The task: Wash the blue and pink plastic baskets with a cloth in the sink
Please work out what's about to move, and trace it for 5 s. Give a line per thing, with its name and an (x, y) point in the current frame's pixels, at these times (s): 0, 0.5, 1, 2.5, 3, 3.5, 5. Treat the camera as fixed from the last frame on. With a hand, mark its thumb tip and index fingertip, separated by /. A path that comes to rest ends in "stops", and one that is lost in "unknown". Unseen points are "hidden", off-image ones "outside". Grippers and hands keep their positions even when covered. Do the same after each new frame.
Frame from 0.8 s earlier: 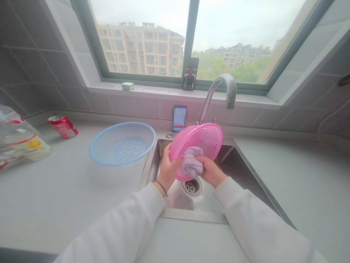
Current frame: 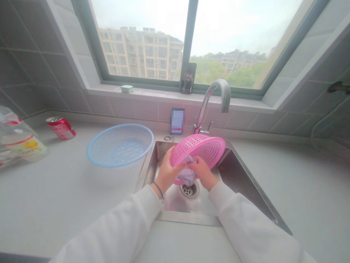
pink plastic basket: (198, 153) (200, 156) (202, 155) (202, 158) (204, 159) (211, 158) (198, 158)
white cloth: (187, 172) (187, 177) (191, 174) (190, 184) (200, 179) (210, 173) (196, 175)
left hand: (185, 162)/(176, 147) (187, 166)/(178, 149) (187, 166)/(178, 148) (192, 173)/(182, 149) (195, 178)/(184, 149) (195, 183)/(184, 149) (190, 168)/(180, 153)
right hand: (187, 164)/(188, 160) (184, 165)/(182, 158) (193, 168)/(189, 162) (180, 165)/(179, 157) unknown

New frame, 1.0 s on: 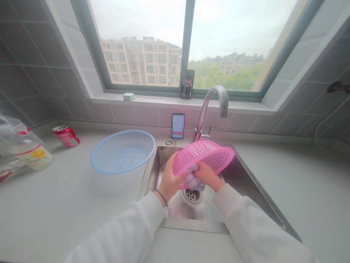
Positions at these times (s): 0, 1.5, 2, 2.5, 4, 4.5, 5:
pink plastic basket: (203, 159) (203, 163) (206, 164) (212, 163) (199, 163) (196, 170) (195, 175)
white cloth: (194, 179) (193, 190) (202, 184) (212, 178) (198, 180) (199, 170) (196, 165)
left hand: (188, 172)/(179, 153) (194, 178)/(183, 154) (197, 184)/(185, 154) (198, 188)/(185, 154) (192, 173)/(181, 158) (190, 174)/(183, 163) (188, 170)/(181, 164)
right hand: (195, 172)/(191, 167) (181, 170)/(181, 162) unknown

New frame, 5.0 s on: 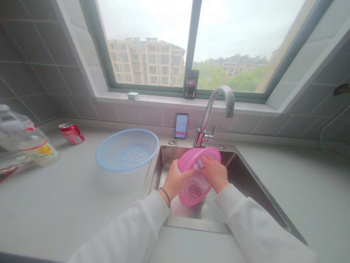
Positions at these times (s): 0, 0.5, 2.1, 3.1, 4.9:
pink plastic basket: (198, 175) (201, 165) (195, 174) hidden (203, 167)
white cloth: (199, 165) (195, 173) (194, 169) (213, 162) hidden
left hand: (192, 170)/(184, 164) (192, 173)/(184, 158) (190, 169)/(183, 155) unknown
right hand: (206, 166)/(202, 164) (198, 172)/(194, 169) (195, 172)/(192, 172) (202, 171)/(202, 174) unknown

